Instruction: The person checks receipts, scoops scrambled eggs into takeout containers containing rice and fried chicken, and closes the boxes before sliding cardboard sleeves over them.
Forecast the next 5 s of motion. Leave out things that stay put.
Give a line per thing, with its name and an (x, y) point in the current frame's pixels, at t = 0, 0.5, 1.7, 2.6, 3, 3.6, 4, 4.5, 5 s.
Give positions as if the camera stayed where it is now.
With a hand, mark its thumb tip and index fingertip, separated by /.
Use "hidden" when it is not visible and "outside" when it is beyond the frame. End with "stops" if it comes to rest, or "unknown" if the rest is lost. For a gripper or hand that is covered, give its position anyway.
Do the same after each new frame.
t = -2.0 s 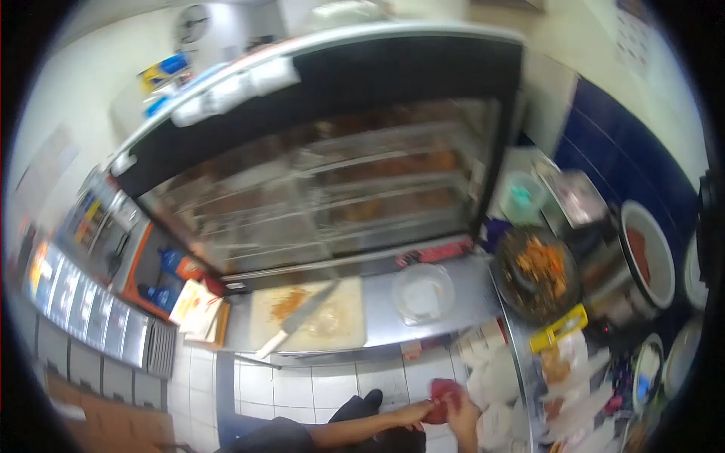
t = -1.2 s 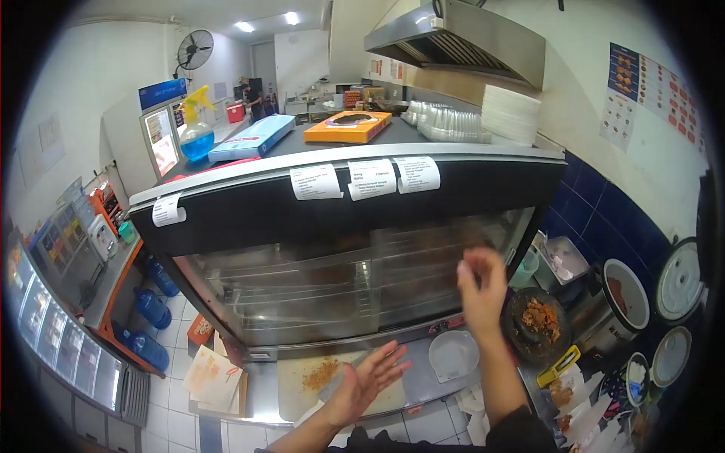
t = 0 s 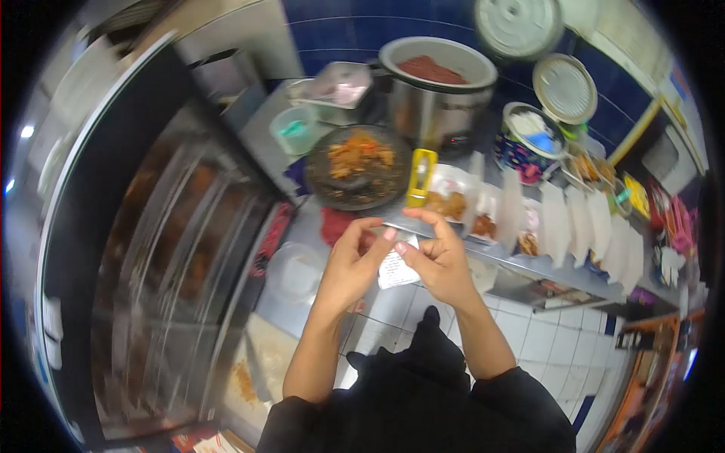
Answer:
white paper receipt: (399, 263) (497, 223) (495, 228) hidden hidden (393, 310) (555, 352) (593, 336) (601, 290)
white paper receipt: (52, 317) (52, 317) (52, 317) (52, 317) (52, 317) (253, 308) (551, 248) (538, 225) hidden
left hand: (384, 229)/(383, 229) (503, 211)/(500, 204) (503, 232)/(498, 203) (458, 232)/(447, 219) unknown
right hand: (400, 248)/(405, 213) (512, 230)/(511, 207) (518, 252)/(521, 231) (471, 258)/(477, 233) (63, 337)/(51, 291) (384, 302)/(381, 290) (562, 339)/(562, 337) (602, 326)/(602, 323) (607, 282)/(607, 278)

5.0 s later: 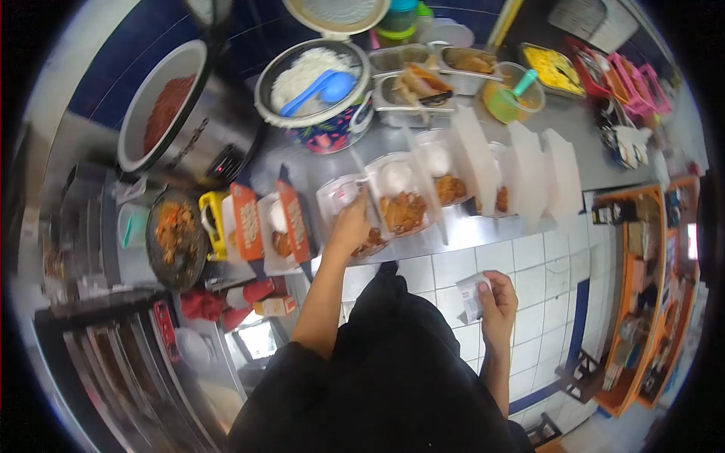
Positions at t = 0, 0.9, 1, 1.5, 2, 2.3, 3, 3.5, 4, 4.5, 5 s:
white paper receipt: (472, 297) (568, 198) hidden hidden hidden hidden hidden hidden hidden hidden hidden
white paper receipt: hidden hidden hidden hidden (651, 143) (653, 143) (657, 145) (675, 155) (674, 144) (675, 142) (658, 124)
small dark sauce packet: hidden (609, 139) (609, 139) (609, 139) (609, 139) (609, 139) (638, 147) (654, 144) (668, 142) hidden hidden
left hand: (362, 214)/(363, 186) (567, 189)/(559, 188) (563, 175)/(554, 176) (525, 169)/(517, 172) (573, 161)/(563, 160) (615, 140)/(606, 123) (637, 141)/(636, 140) (670, 155)/(666, 141) (673, 153)/(670, 135) (674, 149)/(674, 137) (662, 132)/(658, 120)
right hand: (481, 287)/(482, 276) (611, 268)/(617, 259) (624, 275)/(630, 268) (649, 220)/(649, 211) (663, 173)/(659, 177) (639, 145)/(638, 147) (654, 146)/(652, 145) (673, 157)/(668, 140) (674, 142)/(670, 129) (672, 130)/(671, 120) (680, 119)/(679, 119)

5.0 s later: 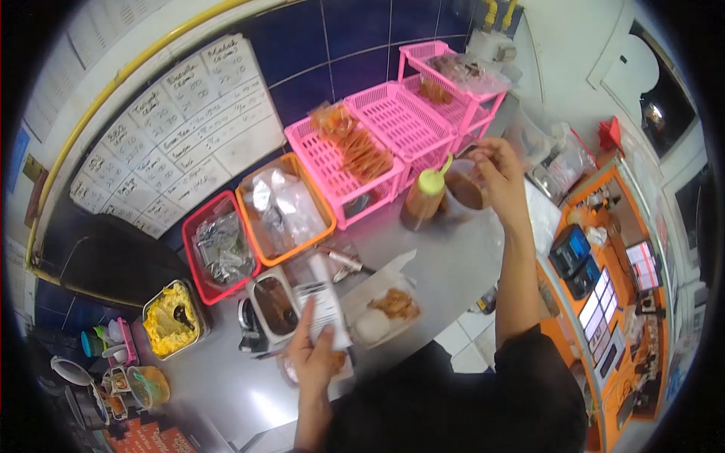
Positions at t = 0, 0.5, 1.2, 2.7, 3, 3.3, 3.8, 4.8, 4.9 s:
white paper receipt: (323, 308) (386, 334) hidden (383, 339) stops
takeout box with plain rice and fried chicken: (384, 314) (384, 310) (391, 312) (380, 299) (376, 302) (370, 300) (365, 301) stops
left hand: (331, 331)/(315, 299) (387, 341)/(380, 324) (381, 344)/(352, 337) (382, 354)/(374, 344) (382, 353)/(375, 343) (383, 351)/(376, 340) (383, 348)/(376, 337) (381, 341)/(369, 333) (382, 341)/(369, 333)
right hand: (477, 153)/(474, 154) (424, 289)/(423, 280) (425, 295)/(418, 287) (412, 275)/(409, 280) (406, 276)/(405, 280) (398, 272)/(399, 277) (391, 268)/(390, 276) (392, 273)/(390, 268) (391, 270)/(390, 266)

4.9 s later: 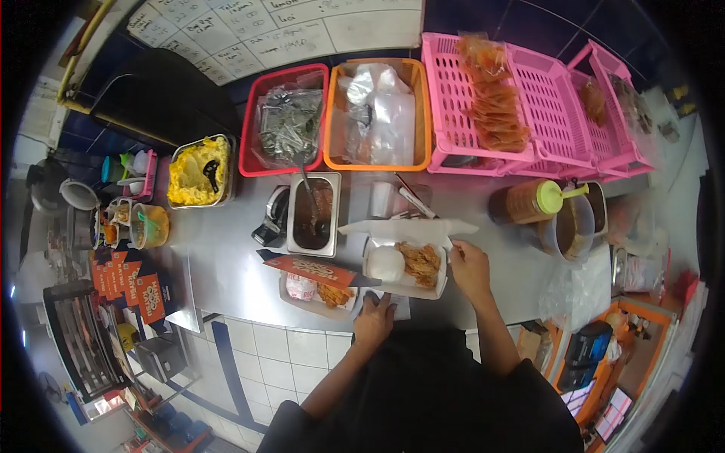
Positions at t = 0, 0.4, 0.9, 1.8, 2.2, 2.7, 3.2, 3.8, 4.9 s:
small clear plastic pouch: hidden hidden hidden hidden hidden hidden (417, 182) (392, 177) hidden
left hand: (394, 308)/(388, 292) (394, 308)/(389, 292) (388, 308)/(381, 295) (392, 299)/(385, 286) (392, 300)/(386, 287) (388, 305)/(383, 292) (406, 292)/(390, 291) (413, 185)/(409, 186) (406, 301)/(415, 290)
right hand: (452, 251)/(453, 244) (446, 265)/(446, 265) (412, 191)/(420, 190) (394, 189)/(396, 185) (407, 187)/(406, 184) (399, 190)/(408, 187) (414, 184)/(421, 172) (421, 193)/(416, 187) (469, 266)/(472, 257)

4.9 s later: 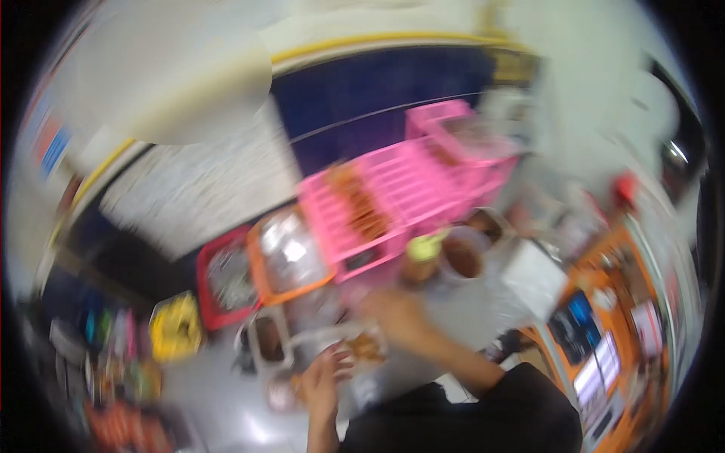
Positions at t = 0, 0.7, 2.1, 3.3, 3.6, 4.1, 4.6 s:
small clear plastic pouch: hidden (435, 394) (427, 374) (413, 409) (420, 391) (379, 408) (386, 407)
sauce squeeze bottle with green cap: (420, 260) (420, 260) (420, 260) (420, 260) (420, 260) (412, 256) (431, 295)
left hand: (331, 353)/(340, 348) (422, 396)/(413, 391) (431, 380)/(429, 381) (409, 394)/(402, 390) (428, 395)/(410, 373) (391, 407)/(373, 395) (395, 409)/(388, 395)
right hand: (366, 317)/(369, 312) (434, 401)/(439, 384) (435, 379)/(439, 373) (416, 405)/(417, 406) (423, 363)/(407, 385) (398, 277)/(427, 257) (418, 310)/(441, 280)

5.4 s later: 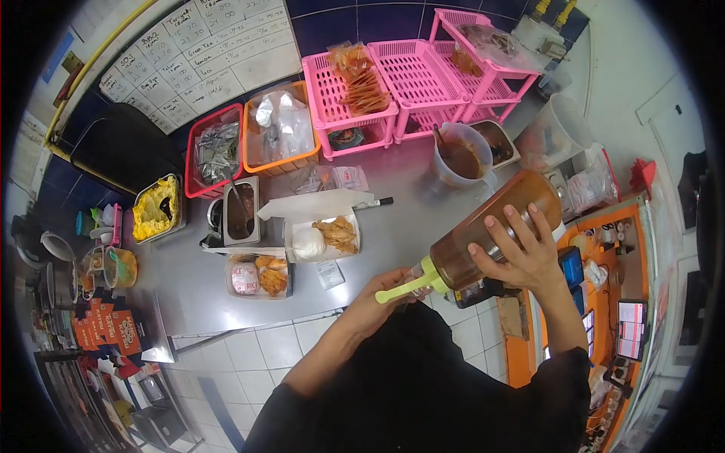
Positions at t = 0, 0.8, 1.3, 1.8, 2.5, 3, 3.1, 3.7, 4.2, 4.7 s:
small clear plastic pouch: (417, 284) (406, 299) (412, 297) (386, 279) (355, 309) (310, 278) (308, 253) hidden hidden hidden
sauce squeeze bottle with green cap: (493, 232) (488, 233) (479, 236) (435, 209) stops
clear plastic bag of green leaves: (216, 152) (216, 152) (216, 152) (216, 152) (216, 152) (216, 152) (216, 152) (211, 153) (206, 159) (166, 167)
left hand: (412, 281)/(424, 278) (411, 282)/(429, 281) (415, 283)/(428, 279) (368, 274)/(388, 263) (346, 313)/(348, 308) (299, 275)/(300, 270) (291, 251)/(293, 245) (198, 262)/(198, 254) (174, 303)/(175, 297) (163, 283)/(169, 278)
right hand: (483, 249)/(474, 241) (481, 250)/(469, 242) (479, 251)/(467, 242) (424, 225)/(453, 203) (356, 320)/(363, 311) (331, 280)/(336, 253) (330, 259)/(334, 234) (222, 159)/(223, 154) (210, 150)/(213, 145) (200, 272)/(204, 263)

